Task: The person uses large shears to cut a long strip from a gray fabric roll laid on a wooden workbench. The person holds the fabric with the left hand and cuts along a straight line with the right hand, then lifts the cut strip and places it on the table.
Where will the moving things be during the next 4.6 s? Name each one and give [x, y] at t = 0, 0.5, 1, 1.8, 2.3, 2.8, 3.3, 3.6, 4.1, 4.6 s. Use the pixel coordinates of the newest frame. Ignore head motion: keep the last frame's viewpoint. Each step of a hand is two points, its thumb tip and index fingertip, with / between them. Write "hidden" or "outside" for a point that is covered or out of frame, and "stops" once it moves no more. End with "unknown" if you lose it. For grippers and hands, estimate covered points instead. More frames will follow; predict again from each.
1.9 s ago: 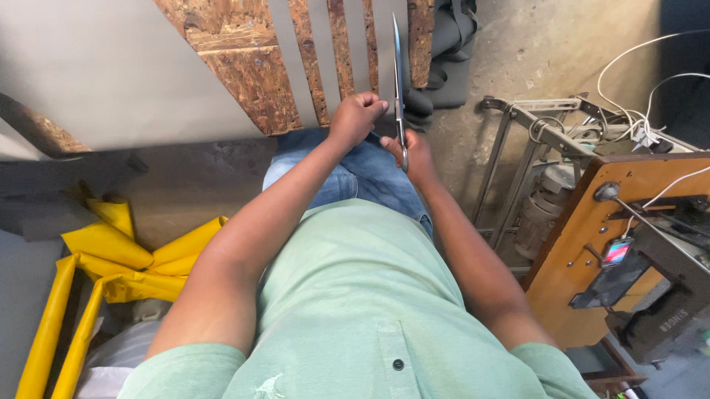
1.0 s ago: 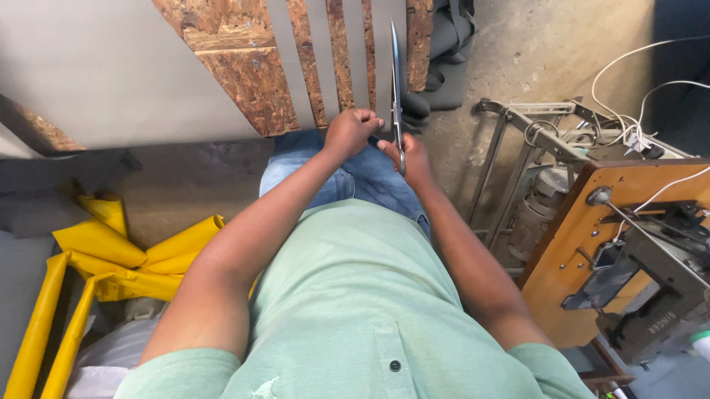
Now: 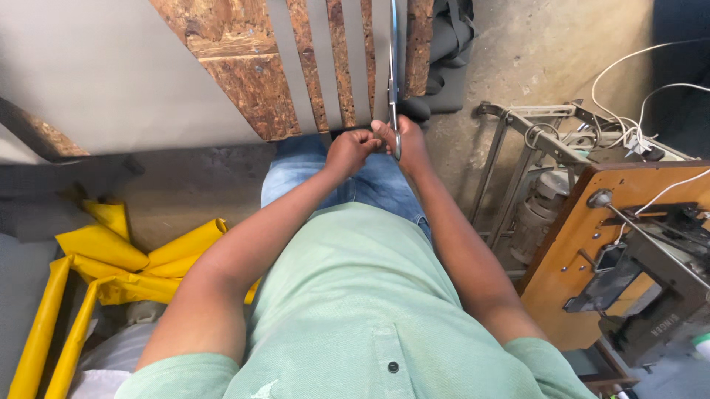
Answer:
large metal shears: [394, 86] [394, 85] [391, 82] [391, 77] [393, 102] [391, 121] [391, 111] [389, 113] [391, 108] [387, 108]
left hand: [378, 140]/[375, 149] [376, 146]/[371, 155] [372, 155]/[366, 163] [371, 168]/[366, 172] [372, 125]/[378, 115] [379, 57]/[374, 75] [379, 70]/[368, 87] [379, 71]/[367, 85] [379, 78]/[368, 93] [377, 84]/[365, 98]
right hand: [371, 122]/[385, 134] [373, 123]/[388, 135] [369, 122]/[385, 135] [368, 115]/[382, 129] [375, 140]/[388, 151] [376, 158]/[387, 165] [374, 149]/[387, 159] [371, 150]/[387, 162] [373, 147]/[385, 155] [369, 145]/[385, 156]

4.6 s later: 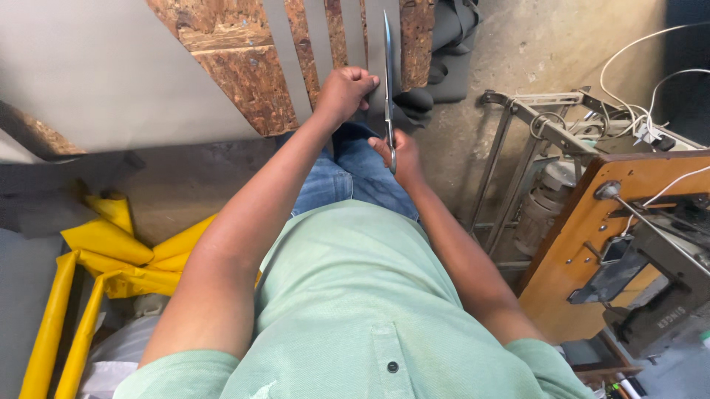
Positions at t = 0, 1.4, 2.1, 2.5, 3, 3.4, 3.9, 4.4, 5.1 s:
large metal shears: [388, 101] [391, 95] [389, 114] [388, 97] [389, 101] [388, 102] [390, 87] [388, 89] [389, 82]
left hand: [378, 76]/[366, 91] [375, 94]/[373, 104] [378, 35]/[373, 56] [377, 50]/[369, 66] [377, 52]/[366, 69] [376, 52]/[367, 68] [375, 58]/[366, 74] [375, 61]/[364, 77] [374, 75]/[364, 90]
right hand: [370, 140]/[387, 151] [368, 135]/[385, 146] [373, 152]/[387, 161] [370, 136]/[385, 146] [371, 139]/[387, 152] [370, 141]/[387, 153] [371, 127]/[389, 138] [369, 131]/[386, 144] [368, 122]/[386, 136]

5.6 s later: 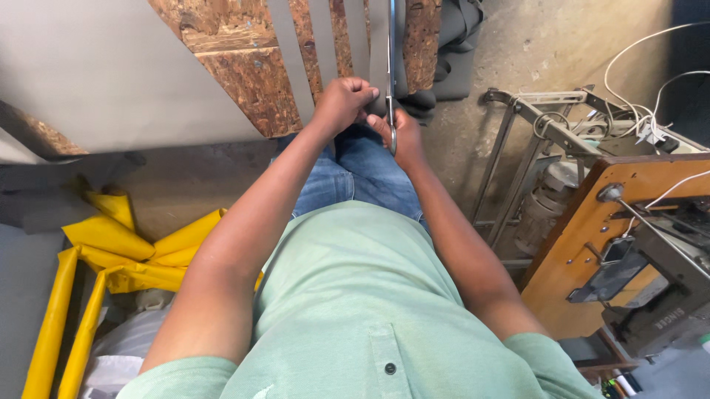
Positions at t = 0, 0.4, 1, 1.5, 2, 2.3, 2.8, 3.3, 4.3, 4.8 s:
large metal shears: [392, 78] [390, 81] [392, 74] [392, 68] [392, 72] [392, 89] [384, 107] [397, 109] [388, 61] [379, 42]
long gray fabric strip: [379, 69] [378, 69] [380, 66] [378, 68] [378, 69] [377, 67] [363, 67] [371, 88] [361, 64] [350, 41]
left hand: [374, 92]/[371, 100] [372, 95]/[371, 101] [372, 105]/[375, 113] [370, 106]/[371, 114] [368, 116]/[369, 122] [368, 78]/[366, 63] [356, 33]/[348, 51] [366, 46]/[356, 68] [360, 11]/[336, 44] outside/[333, 9]
right hand: [369, 117]/[384, 129] [367, 122]/[384, 133] [367, 112]/[383, 126] [369, 104]/[383, 118] [369, 114]/[386, 125] [374, 133]/[389, 140] [368, 167]/[384, 163] [368, 175]/[392, 170] [361, 135]/[385, 137] [355, 111]/[377, 119]

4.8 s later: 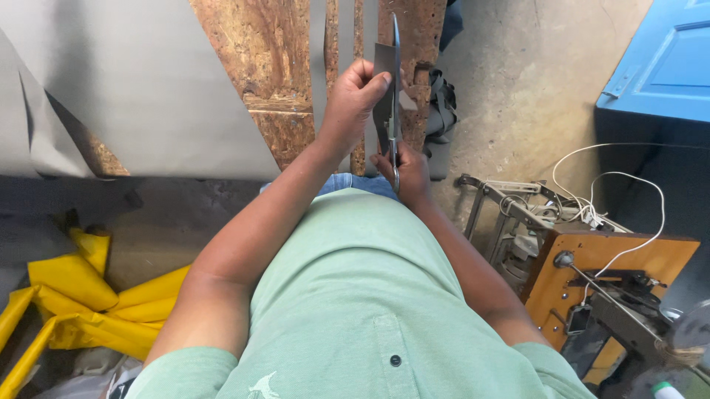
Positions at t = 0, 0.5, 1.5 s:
large metal shears: [395, 113] [421, 80] hidden
long gray fabric strip: [383, 105] [347, 94] [341, 93]
left hand: [387, 76]/[376, 86] [319, 47]/[324, 50] [306, 45]/[303, 56]
right hand: [373, 156]/[387, 164] [397, 119]/[407, 130] unknown

